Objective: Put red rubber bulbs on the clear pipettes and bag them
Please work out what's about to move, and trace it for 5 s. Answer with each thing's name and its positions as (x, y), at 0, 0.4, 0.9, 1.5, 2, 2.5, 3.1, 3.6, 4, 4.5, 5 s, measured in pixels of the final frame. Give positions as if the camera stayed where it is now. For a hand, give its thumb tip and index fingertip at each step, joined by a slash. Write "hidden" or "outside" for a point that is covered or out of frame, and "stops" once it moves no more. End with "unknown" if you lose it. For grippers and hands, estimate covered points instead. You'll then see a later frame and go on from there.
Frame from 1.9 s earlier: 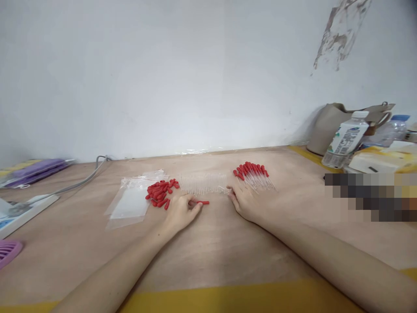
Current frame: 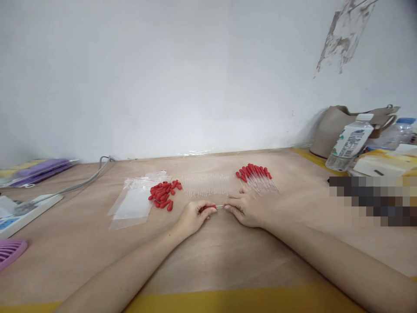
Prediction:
red rubber bulb: (210, 207) (210, 206) (209, 206) (208, 208) (208, 204) (246, 176) hidden hidden hidden hidden hidden
left hand: (216, 208)/(217, 208) (213, 207)/(215, 206) (214, 208)/(216, 207) (215, 212)/(215, 209) (215, 208)/(214, 201) (213, 208)/(213, 196) (213, 208)/(214, 202) (214, 209)/(215, 206) (214, 208)/(215, 206) (201, 201)/(200, 200) (169, 203)/(168, 207)
right hand: (228, 206)/(227, 210) (227, 203)/(228, 213) (229, 204)/(228, 206) (224, 206)/(223, 211) (224, 206)/(226, 211) (243, 177)/(247, 183) (250, 179)/(254, 183) (256, 194)/(256, 191) (247, 183)/(250, 187) (234, 182)/(237, 186) (240, 187)/(241, 189)

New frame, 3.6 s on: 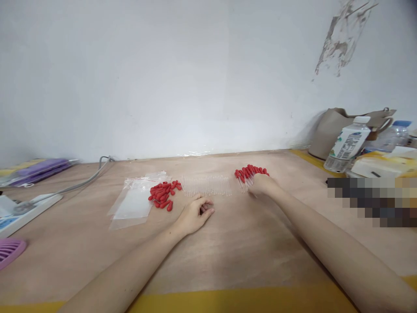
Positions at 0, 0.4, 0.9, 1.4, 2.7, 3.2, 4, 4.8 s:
red rubber bulb: (170, 206) (170, 206) (170, 206) hidden (205, 201) (207, 208) (206, 206) (206, 200)
left hand: (213, 209)/(214, 207) (213, 209)/(214, 207) (201, 201)/(200, 201) (169, 204)/(168, 207) (207, 203)/(211, 200) (210, 208)/(213, 209) (211, 209)/(213, 209) (209, 206)/(209, 194)
right hand: (256, 195)/(255, 192) (246, 184)/(249, 188) (234, 183)/(237, 187) (240, 188)/(240, 190) (223, 201)/(223, 203) (222, 205)/(221, 209) (223, 204)/(220, 207) (223, 200)/(221, 202)

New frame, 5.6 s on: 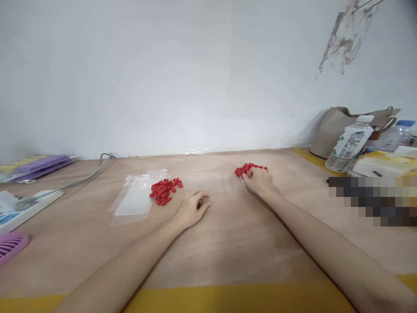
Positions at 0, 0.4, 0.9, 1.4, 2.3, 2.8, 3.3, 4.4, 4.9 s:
clear pipette: hidden hidden (231, 185) (232, 184) (222, 198) (222, 196) (224, 204) stops
left hand: (209, 203)/(210, 199) (202, 197)/(199, 195) (176, 182)/(174, 182) (178, 182)/(179, 182) (210, 198)/(212, 199) (212, 200)/(213, 199) (215, 207)/(217, 208) (215, 208)/(216, 210) (214, 206)/(216, 203)
right hand: (245, 175)/(248, 179) (237, 181)/(240, 184) (232, 185)/(238, 187) (236, 183)/(239, 187) (228, 200)/(223, 198) (227, 201)/(222, 199) (227, 204)/(219, 206) (224, 204)/(223, 206) (224, 203)/(224, 206)

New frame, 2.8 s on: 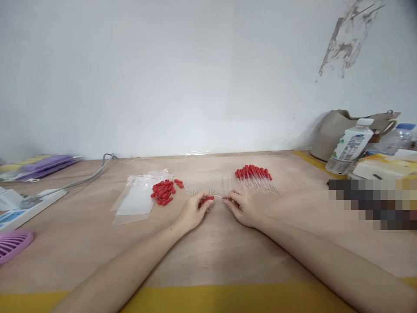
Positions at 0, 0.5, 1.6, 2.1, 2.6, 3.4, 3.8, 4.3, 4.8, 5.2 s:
red rubber bulb: (208, 198) (211, 206) (209, 206) (209, 206) (248, 174) hidden hidden hidden hidden hidden
red rubber bulb: hidden hidden hidden hidden hidden hidden hidden hidden (192, 179) (205, 199)
clear pipette: hidden hidden hidden hidden hidden hidden (229, 187) (230, 189) (230, 190) (219, 198)
left hand: (212, 201)/(213, 200) (215, 208)/(217, 209) (214, 209)/(215, 210) (213, 207)/(216, 204) (210, 205)/(211, 196) (211, 204)/(212, 200) (185, 184)/(185, 188) (181, 183)/(180, 184) (191, 183)/(192, 183) (206, 201)/(208, 201)
right hand: (226, 202)/(221, 200) (226, 205)/(219, 206) (224, 205)/(223, 207) (224, 204)/(223, 207) (243, 173)/(246, 180) (235, 184)/(237, 186) (234, 188)/(236, 190) (235, 191)/(235, 193) (235, 191)/(234, 193) (225, 199)/(221, 200)

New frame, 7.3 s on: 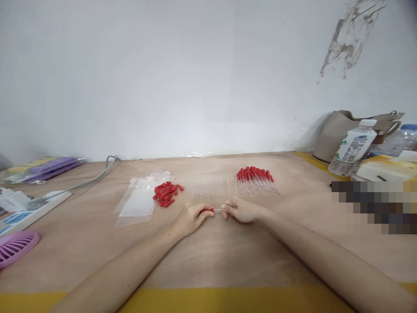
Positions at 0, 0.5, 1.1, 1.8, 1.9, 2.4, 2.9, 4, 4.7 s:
red rubber bulb: (207, 210) (205, 206) (204, 207) (205, 209) (205, 209) (204, 211) (205, 211) (203, 209) (207, 197)
clear pipette: (222, 210) (220, 206) (219, 207) (220, 208) (219, 208) (218, 210) (216, 211) (217, 207) (221, 201)
left hand: (212, 212)/(213, 212) (211, 208)/(212, 205) (210, 207)/(212, 207) (212, 211)/(213, 211) (213, 212)/(213, 212) (213, 214)/(214, 215) (213, 214)/(215, 216) (211, 214)/(212, 211) (208, 210)/(205, 194)
right hand: (221, 208)/(227, 220) (222, 208)/(221, 210) (223, 207)/(221, 211) (226, 208)/(223, 210) (225, 208)/(222, 211) (219, 211)/(219, 214) (216, 209)/(220, 219) (218, 207)/(218, 213) (225, 202)/(222, 204)

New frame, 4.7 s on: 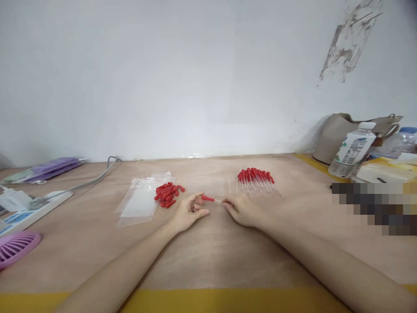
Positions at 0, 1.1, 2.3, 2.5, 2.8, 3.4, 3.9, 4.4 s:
red rubber bulb: (182, 189) (182, 189) (202, 193) (207, 208) (209, 205) (210, 204) (212, 214) (210, 208)
clear pipette: hidden hidden (234, 189) (232, 193) (226, 200) (222, 205) (224, 213) (223, 206)
left hand: (209, 211)/(206, 195) (208, 212)/(208, 205) (198, 198)/(202, 192) (205, 211)/(212, 208) (212, 208)/(212, 206) (212, 206)/(214, 207) (216, 216)/(218, 218) (215, 211)/(215, 207)
right hand: (226, 203)/(223, 205) (237, 186)/(241, 188) (238, 192)/(233, 191) (237, 195)/(230, 191) (231, 202)/(229, 204) (226, 208)/(224, 209) (227, 211)/(222, 215) (228, 208)/(223, 207)

